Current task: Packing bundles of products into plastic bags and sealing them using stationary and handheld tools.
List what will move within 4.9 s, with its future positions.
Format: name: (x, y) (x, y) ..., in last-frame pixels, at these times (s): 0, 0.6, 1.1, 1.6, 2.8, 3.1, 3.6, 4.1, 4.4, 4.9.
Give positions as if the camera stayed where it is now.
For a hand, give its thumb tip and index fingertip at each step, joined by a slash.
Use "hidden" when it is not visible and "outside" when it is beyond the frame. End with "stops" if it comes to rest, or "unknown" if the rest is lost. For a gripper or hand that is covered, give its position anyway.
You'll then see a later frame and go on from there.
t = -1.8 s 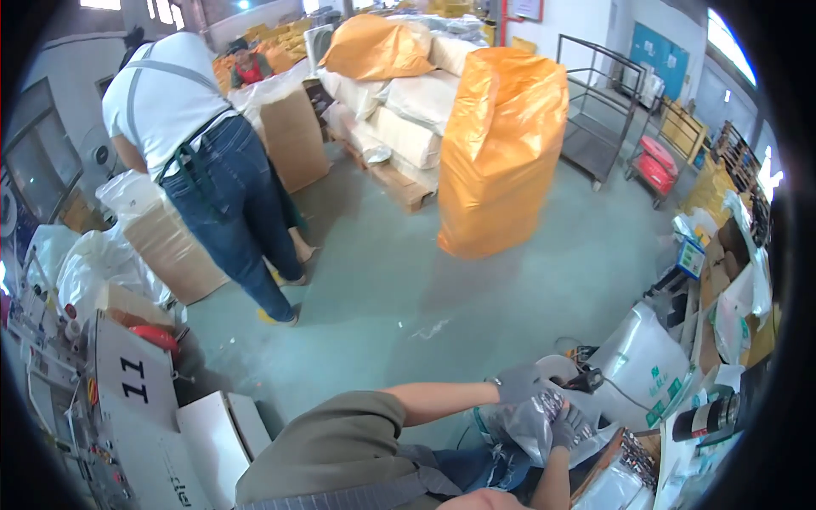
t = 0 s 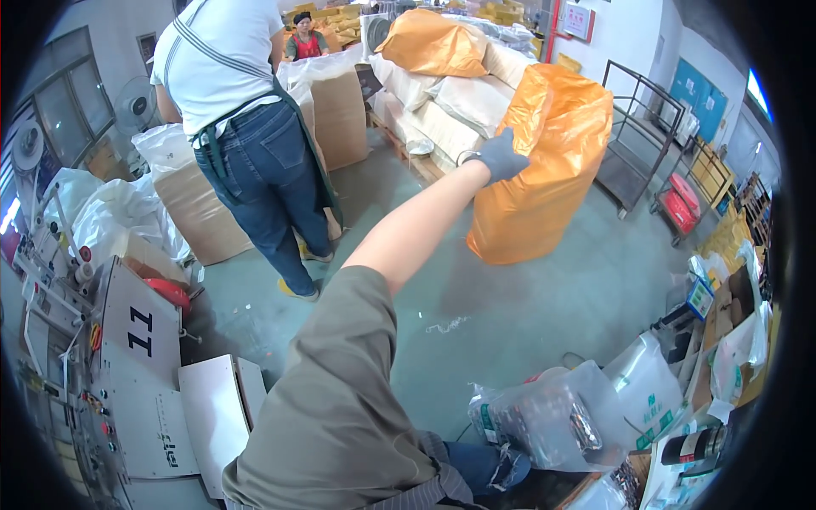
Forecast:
left hand: (529, 161)/(508, 127) (475, 262)/(470, 246) (345, 288)/(335, 277) (129, 166)/(126, 163) outside outside unknown

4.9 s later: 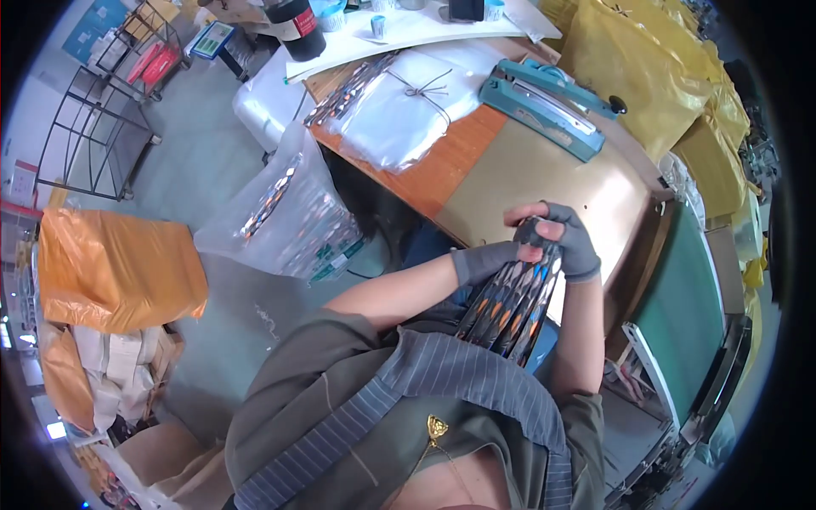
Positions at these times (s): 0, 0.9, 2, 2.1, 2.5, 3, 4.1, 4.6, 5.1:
bundle of patterned wrapped sticks: (513, 296) (518, 314) (603, 204) (613, 212) (605, 227) (547, 197) (531, 170) hidden hidden
small clear plastic bag: hidden (516, 214) (593, 208) (605, 207) (600, 220) (547, 191) (533, 167) hidden hidden
left hand: (540, 258)/(547, 256) (490, 164)/(493, 186) (576, 167)/(565, 161) (614, 148)/(608, 141) (612, 165)/(613, 163) (562, 180)/(560, 170) (510, 160)/(503, 152) (416, 260)/(406, 234) (435, 274)/(410, 221)
right hand: (547, 226)/(533, 209) (568, 248)/(551, 229) (653, 221)/(656, 218) (669, 222)/(668, 221) (674, 228)/(677, 222) (601, 141)/(606, 152) (595, 163)/(586, 155) (481, 161)/(495, 145) (473, 148)/(488, 130)

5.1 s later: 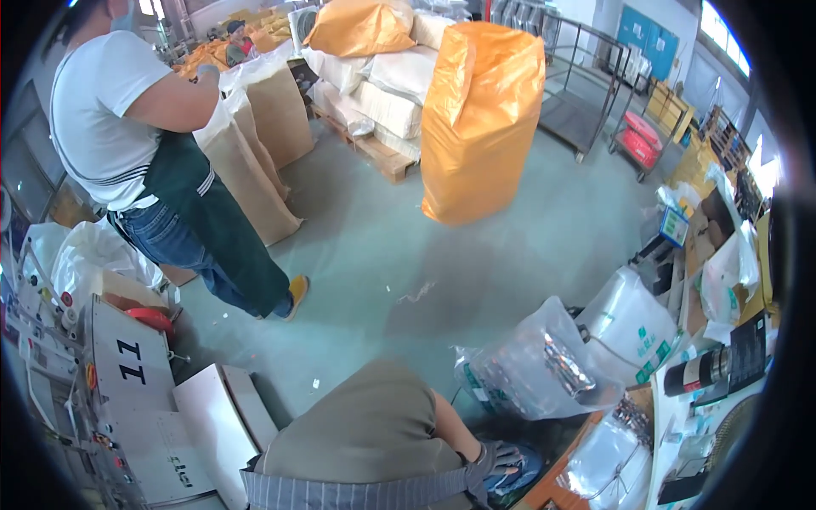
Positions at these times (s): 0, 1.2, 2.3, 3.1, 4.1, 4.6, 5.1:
left hand: (467, 486)/(516, 467) (480, 489)/(516, 472) outside outside outside (603, 476)/(595, 472) outside
right hand: outside (552, 506)/outside unknown

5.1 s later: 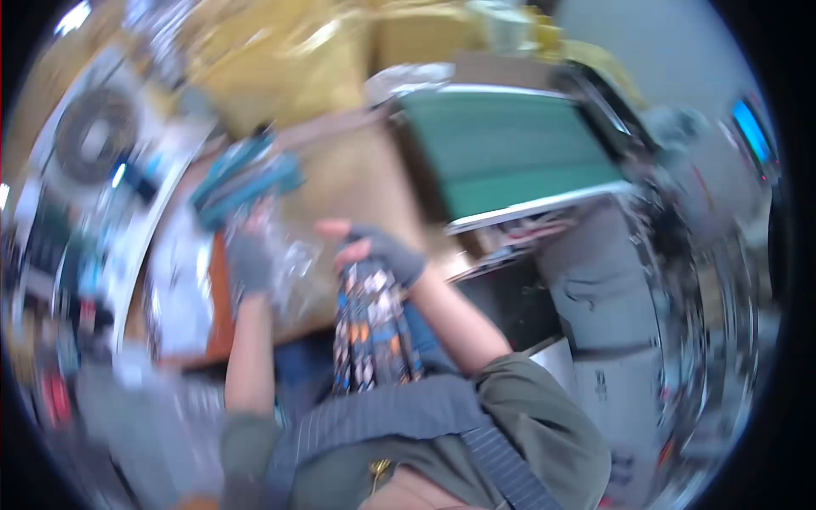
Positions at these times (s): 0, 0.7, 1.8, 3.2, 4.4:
large clear plastic sack with green print: (159, 433) (159, 433) (159, 433) (159, 433) (207, 452)
bundle of patterned wrapped sticks: (256, 252) (256, 252) (256, 252) (256, 252) (207, 449)
small clear plastic bag: (256, 248) (256, 248) (256, 248) (256, 248) (207, 449)
bundle of patterned wrapped sticks: (372, 325) (371, 283) (317, 246) (268, 227) (204, 438)
small clear plastic bag: (288, 270) (379, 273) (325, 235) (267, 222) (204, 437)
teal heat sealer: (245, 181) (245, 181) (245, 181) (240, 178) (217, 211)
left hand: (278, 235)/(274, 218) (335, 241)/(325, 231) (298, 186)/(287, 172) (248, 235)/(244, 253) (199, 473)/(216, 476)
right hand: (344, 253)/(317, 235) (392, 238)/(390, 229) (358, 147)/(349, 143) (274, 149)/(286, 140) (210, 419)/(194, 426)

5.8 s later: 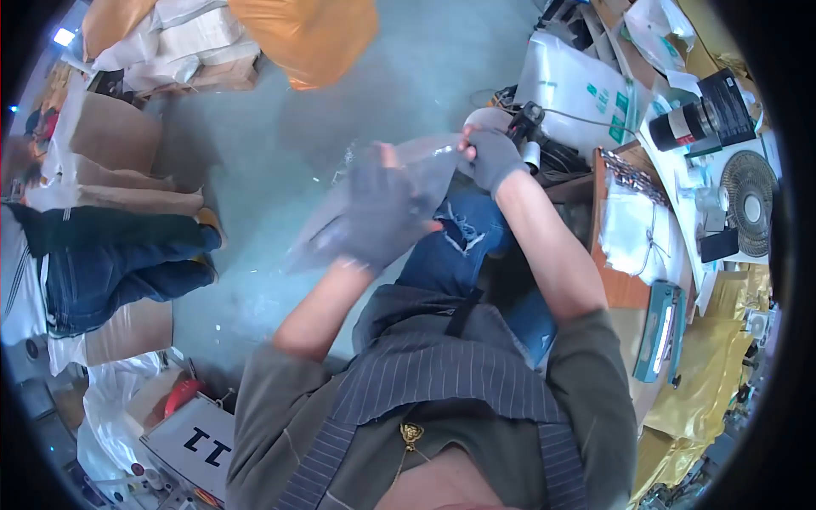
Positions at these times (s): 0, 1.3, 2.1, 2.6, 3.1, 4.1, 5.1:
large clear plastic sack with green print: (370, 204) (390, 194) (382, 214) (346, 247) (319, 259) (368, 182) (395, 161)
yellow and black handheld bag stitcher: (520, 125) (523, 121) (468, 161) (406, 210) (352, 259) (524, 112) (514, 138)
left hand: (414, 215)/(383, 163) (466, 168)/(459, 151) (368, 267)/(362, 261) (394, 273)/(387, 270) (357, 290)/(356, 283) (372, 198)/(342, 180) (392, 168)/(368, 138)
right hand: (465, 140)/(464, 135) (528, 151)/(532, 146) (486, 166)/(483, 164) (429, 220)/(424, 207) (382, 280)/(379, 271) (505, 132)/(512, 131) (524, 218)/(529, 209)

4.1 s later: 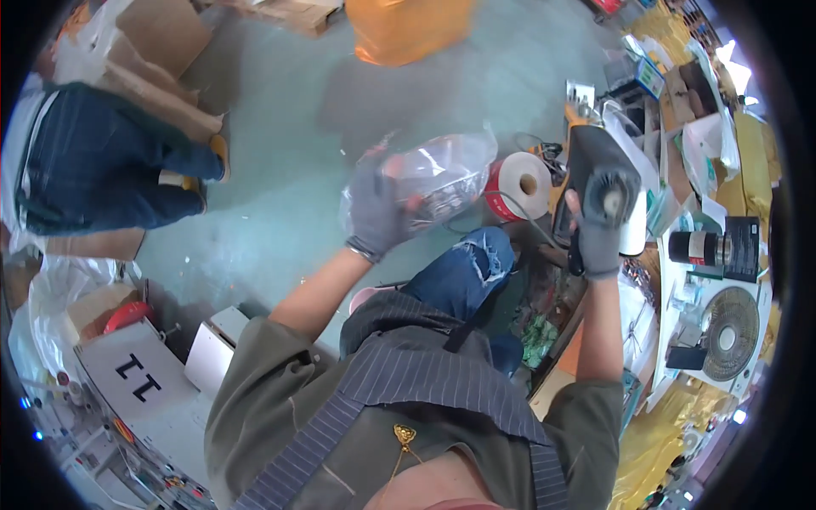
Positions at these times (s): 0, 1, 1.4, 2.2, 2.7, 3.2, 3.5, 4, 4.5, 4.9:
large clear plastic sack with green print: (427, 181) (443, 169) (462, 228) (504, 190) stops
yellow and black handheld bag stitcher: (594, 185) (552, 194) stops
bundle of patterned wrapped sticks: hidden (575, 457) (535, 488) (566, 487) (604, 487) (591, 460) (582, 467) (544, 499) (537, 473) (593, 489)
small clear plastic bag: hidden hidden hidden hidden hidden (601, 313) (610, 378) (592, 426) (528, 425) (574, 461)
left hand: (413, 196)/(391, 166) (433, 173)/(423, 135) (507, 236)/(515, 203) (551, 455)/(552, 444) (552, 453)/(568, 450) (601, 306)/(602, 296) (595, 400)/(585, 396) (560, 471)/(559, 461) (498, 445)/(499, 429) (608, 438)/(605, 430)
right hand: (568, 193)/(572, 194) (536, 269)/(542, 263) (546, 468)/(543, 485) (551, 461)/(552, 452) (579, 459)/(594, 455) (580, 428)/(578, 418) (578, 425)/(583, 405) (557, 446)/(571, 436) (499, 442)/(493, 435) (572, 489)/(574, 488)

